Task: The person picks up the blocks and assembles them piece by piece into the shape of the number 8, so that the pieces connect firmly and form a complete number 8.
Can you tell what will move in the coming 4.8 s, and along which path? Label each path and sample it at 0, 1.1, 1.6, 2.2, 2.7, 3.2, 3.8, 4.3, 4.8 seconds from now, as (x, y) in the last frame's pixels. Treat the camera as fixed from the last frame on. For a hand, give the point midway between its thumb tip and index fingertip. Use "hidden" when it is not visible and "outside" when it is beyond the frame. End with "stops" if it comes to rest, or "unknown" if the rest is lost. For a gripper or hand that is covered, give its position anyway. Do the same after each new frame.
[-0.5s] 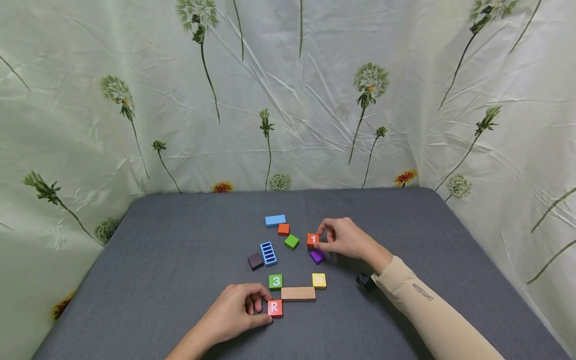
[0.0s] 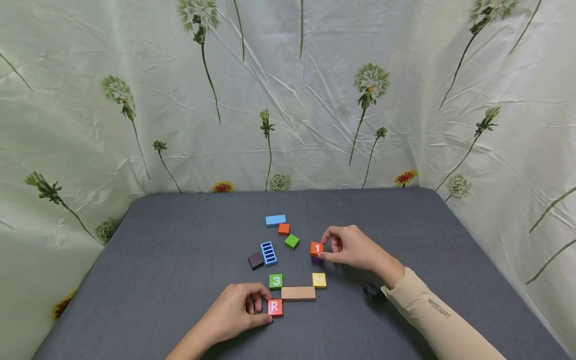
red-orange block with number 1: (317, 249) (320, 274) (320, 284) (321, 295) (322, 303) stops
right hand: (319, 253) (325, 279) (323, 290) (324, 301) (326, 309) stops

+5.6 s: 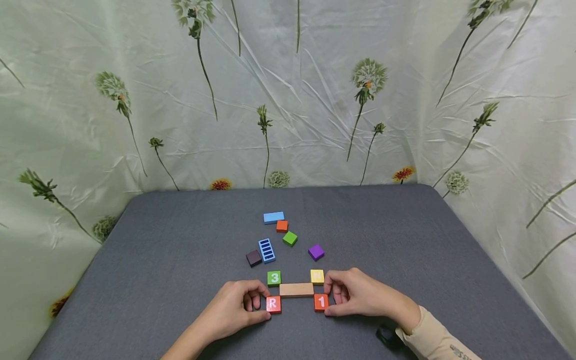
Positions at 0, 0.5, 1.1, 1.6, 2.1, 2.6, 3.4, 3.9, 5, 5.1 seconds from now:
left hand: (267, 313) (267, 312) (266, 307) (252, 284) (244, 266) (250, 262) (252, 262) (248, 266) stops

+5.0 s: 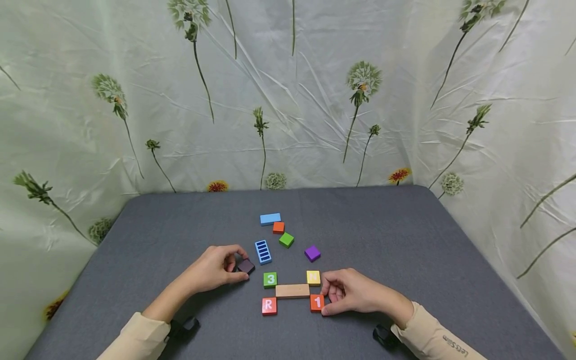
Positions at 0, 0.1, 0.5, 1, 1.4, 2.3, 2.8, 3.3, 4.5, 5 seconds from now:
dark brown square block: (246, 266) (246, 266) (246, 267) (248, 269) (254, 277) (268, 303) (272, 320) (276, 331) stops
left hand: (244, 270) (244, 270) (244, 271) (245, 273) (253, 282) (268, 310) (272, 327) (276, 339) (273, 339) (269, 344)

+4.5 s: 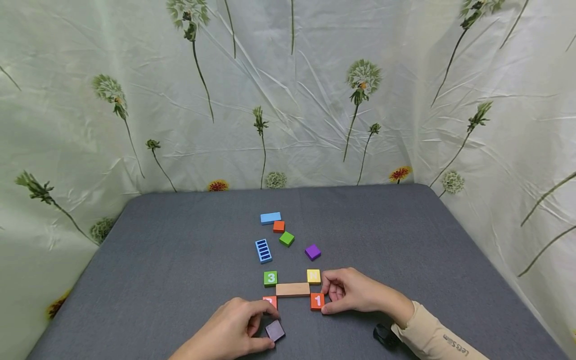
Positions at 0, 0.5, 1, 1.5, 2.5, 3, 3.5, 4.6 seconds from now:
left hand: (274, 338) (270, 342) (270, 341) (271, 338) (269, 338) (267, 340) (270, 338) (258, 313)

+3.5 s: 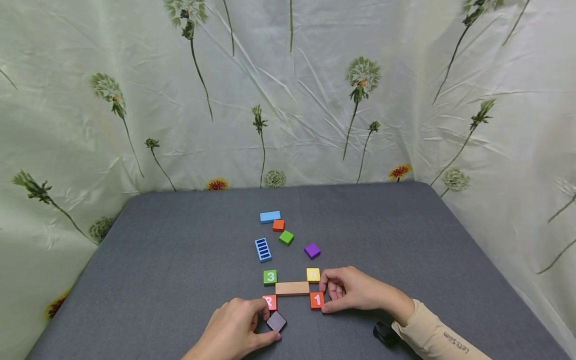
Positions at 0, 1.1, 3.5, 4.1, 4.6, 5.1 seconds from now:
left hand: (270, 336) (257, 312) (263, 322) (263, 314) stops

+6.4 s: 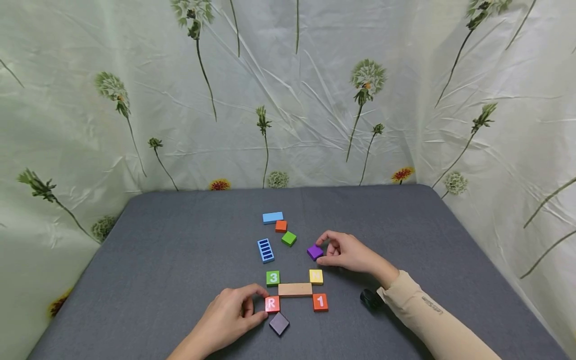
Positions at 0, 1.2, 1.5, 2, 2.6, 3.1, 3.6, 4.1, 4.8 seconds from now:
purple square block: (315, 252) (315, 251) (316, 252) (324, 254) (325, 270) (321, 285) (315, 306) (311, 325) (310, 329)
right hand: (315, 255) (313, 254) (313, 254) (321, 258) (322, 275) (318, 291) (312, 311) (308, 333) (308, 337)

